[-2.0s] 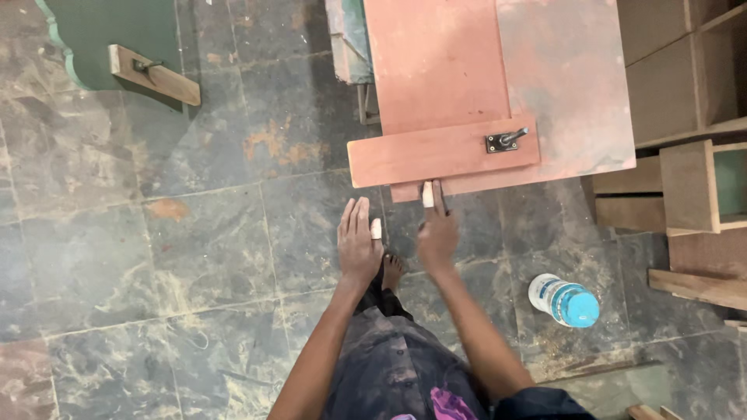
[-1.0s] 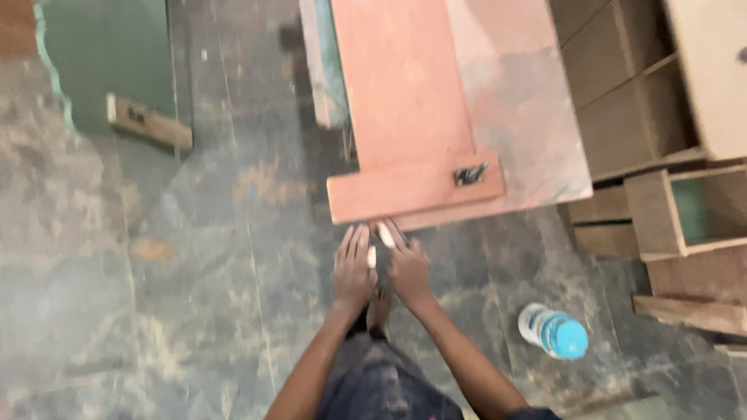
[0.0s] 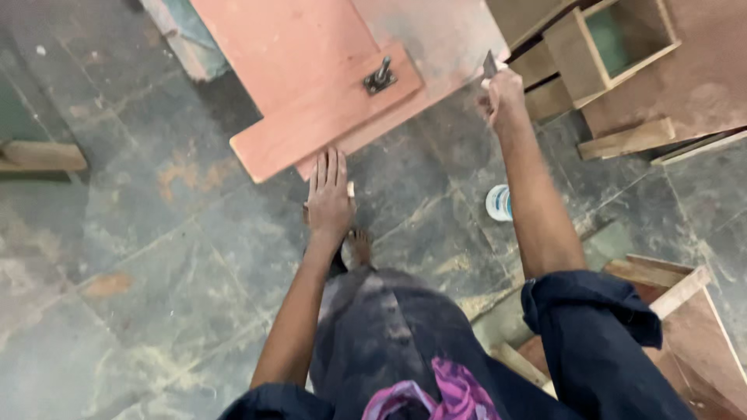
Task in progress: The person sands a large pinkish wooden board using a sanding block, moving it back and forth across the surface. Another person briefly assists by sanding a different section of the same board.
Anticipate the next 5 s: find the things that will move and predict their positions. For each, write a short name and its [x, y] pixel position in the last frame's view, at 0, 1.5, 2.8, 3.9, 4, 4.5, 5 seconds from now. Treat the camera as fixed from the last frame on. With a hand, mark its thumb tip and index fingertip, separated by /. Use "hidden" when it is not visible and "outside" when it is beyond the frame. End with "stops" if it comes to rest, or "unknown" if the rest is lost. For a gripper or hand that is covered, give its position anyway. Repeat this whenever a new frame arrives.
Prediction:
small folded gray sandpaper: [490, 65] [493, 209] hidden [347, 208] [336, 199] [290, 130] [269, 101]
left hand: [352, 198]/[340, 161] [388, 294]/[388, 258] [371, 274]/[363, 250] [313, 216]/[318, 197] [320, 212]/[325, 193] [283, 141]/[285, 110] [271, 100]/[289, 89]
right hand: [495, 91]/[487, 93] [486, 218]/[497, 192] [473, 203]/[471, 194] [344, 221]/[347, 198] [347, 216]/[352, 190] [343, 166]/[358, 150] [317, 98]/[358, 91]

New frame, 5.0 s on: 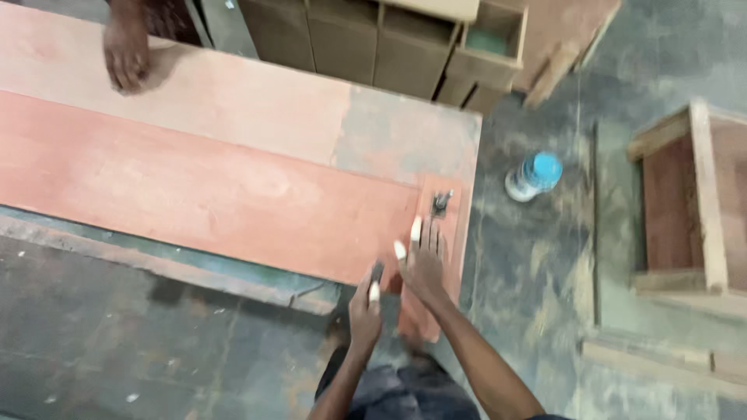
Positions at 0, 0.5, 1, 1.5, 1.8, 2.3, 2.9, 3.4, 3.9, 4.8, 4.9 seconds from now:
small folded gray sandpaper: [376, 275] [361, 251] [360, 239] [375, 259] [381, 257] [392, 255] [394, 258] [390, 260] [397, 258] [405, 255] [407, 252]
left hand: [378, 273]/[379, 256] [356, 248]/[361, 238] [353, 250]/[359, 234] [370, 267]/[375, 248] [381, 277]/[385, 247] [390, 279]/[394, 254] [389, 281]/[393, 257] [387, 279]/[391, 256] [391, 280]/[396, 256] [402, 273]/[404, 249] [402, 272]/[405, 247]
right hand: [399, 244]/[421, 217] [377, 256]/[406, 234] [386, 265]/[414, 242] [440, 322]/[464, 310] [459, 371]/[480, 365] [460, 372]/[471, 375] [455, 359]/[462, 369] [463, 375]/[463, 380] [465, 373]/[458, 377] outside outside

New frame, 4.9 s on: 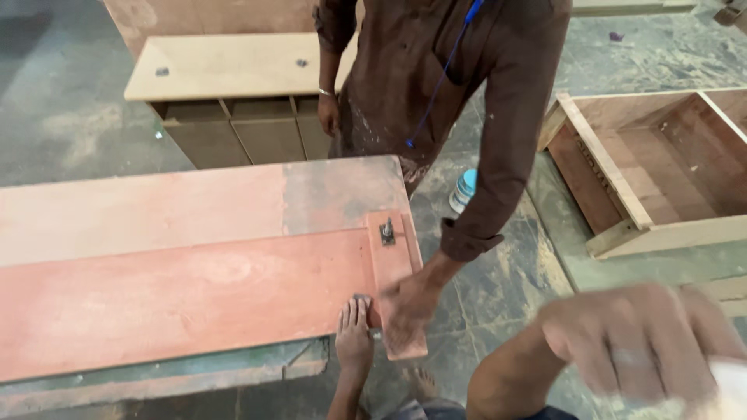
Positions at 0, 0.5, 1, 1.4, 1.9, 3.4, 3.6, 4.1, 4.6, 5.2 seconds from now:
small folded gray sandpaper: [363, 302] [366, 310] [380, 366] [376, 380] [395, 359] [387, 265] [386, 247] [386, 230] [382, 224] [392, 247]
left hand: [364, 322]/[360, 298] [370, 337]/[367, 310] [407, 331]/[401, 313] [390, 342]/[385, 328] [386, 346]/[380, 324] [385, 263]/[382, 252] [392, 265]/[386, 251] [386, 239]/[379, 223] [383, 237]/[381, 227] [396, 257]/[393, 247]
right hand: [735, 362]/[670, 371] [497, 228]/[480, 259] [483, 308]/[465, 331] [452, 404]/[442, 409] outside/[400, 404] [419, 275]/[427, 263] [421, 277]/[428, 266] [419, 277]/[428, 266] [420, 275]/[429, 261] [428, 274]/[435, 261]

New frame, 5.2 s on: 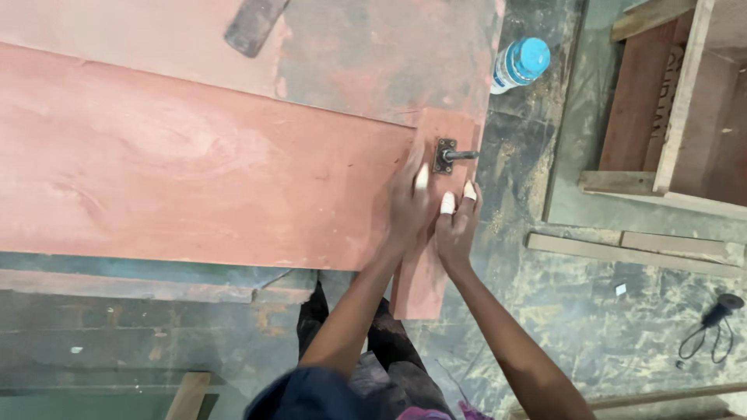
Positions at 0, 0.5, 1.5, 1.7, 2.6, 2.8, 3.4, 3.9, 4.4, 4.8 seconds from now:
small folded gray sandpaper: [421, 146] [425, 137] hidden hidden [363, 274] [365, 274] [367, 291] [370, 285] [367, 285] [333, 314]
left hand: [421, 169]/[422, 144] [418, 175]/[424, 165] [408, 245]/[408, 222] [399, 258]/[400, 234] [365, 292]/[365, 273] [363, 298]/[366, 274] [375, 299]/[363, 267] [379, 293]/[366, 264] [368, 295]/[367, 265] [333, 336]/[330, 305]
right hand: [450, 195]/[466, 177] [449, 194]/[467, 178] [446, 191]/[463, 176] [443, 185]/[460, 173] [429, 173]/[446, 161] [438, 169]/[450, 157] [437, 162]/[460, 150] [440, 175]/[453, 161] [437, 163]/[445, 157] [433, 170]/[446, 152]

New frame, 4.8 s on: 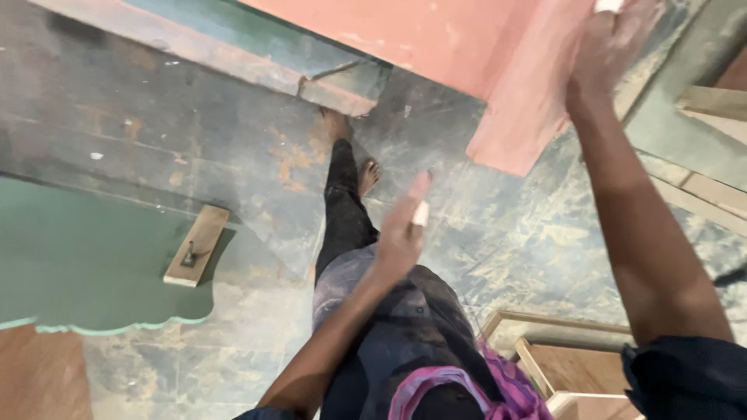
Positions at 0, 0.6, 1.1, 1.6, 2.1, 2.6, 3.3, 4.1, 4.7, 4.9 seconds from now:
small folded gray sandpaper: [426, 181] [483, 130] [539, 46] outside outside outside [534, 115] [571, 89] [587, 64] [529, 119]
left hand: [420, 207]/[425, 169] [464, 150]/[482, 108] [513, 110]/[525, 71] [554, 28]/outside outside outside [512, 169]/[528, 120] [572, 123]/[586, 72] [562, 149]/[579, 93] [532, 163]/[551, 98]
right hand: [608, 4]/outside outside outside [593, 22]/[630, 8] [599, 13]/outside [599, 14]/outside [608, 20]/[628, 2] [561, 198]/[558, 183] [581, 217]/[552, 201] [592, 216]/[563, 199]

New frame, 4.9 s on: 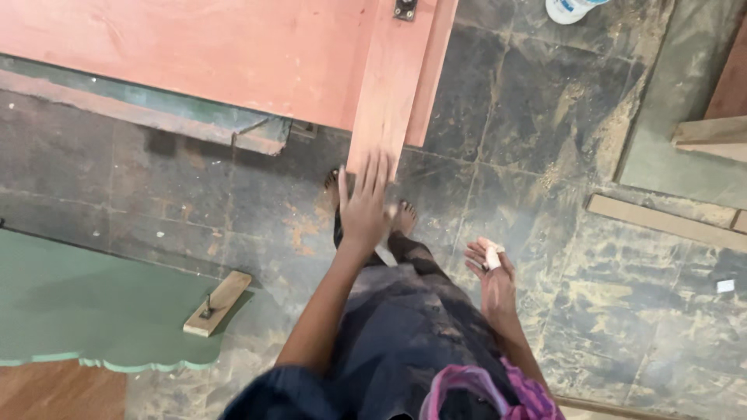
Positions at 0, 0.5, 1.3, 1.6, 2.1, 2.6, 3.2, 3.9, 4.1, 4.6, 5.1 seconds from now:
small folded gray sandpaper: [381, 161] [394, 150] [378, 165] [386, 84] [385, 78] [370, 84] [340, 57] [334, 37] [330, 46] [327, 44] [294, 16]
left hand: [401, 195]/[388, 145] [394, 184]/[387, 150] [393, 196]/[374, 153] [414, 126]/[383, 86] [423, 101]/[391, 65] [391, 126]/[359, 102] [380, 143]/[349, 128] [375, 127]/[327, 117] [367, 126]/[316, 112] [358, 113]/[301, 99] [357, 111]/[299, 105]
right hand: [501, 246]/[481, 235] [481, 242]/[466, 231] [484, 243]/[470, 231] [479, 258]/[462, 248] [500, 190]/[493, 173] [387, 122]/[370, 85] [344, 108]/[325, 60] [341, 103]/[325, 52] [334, 100]/[321, 50] [331, 92]/[308, 39] [335, 94]/[304, 34]

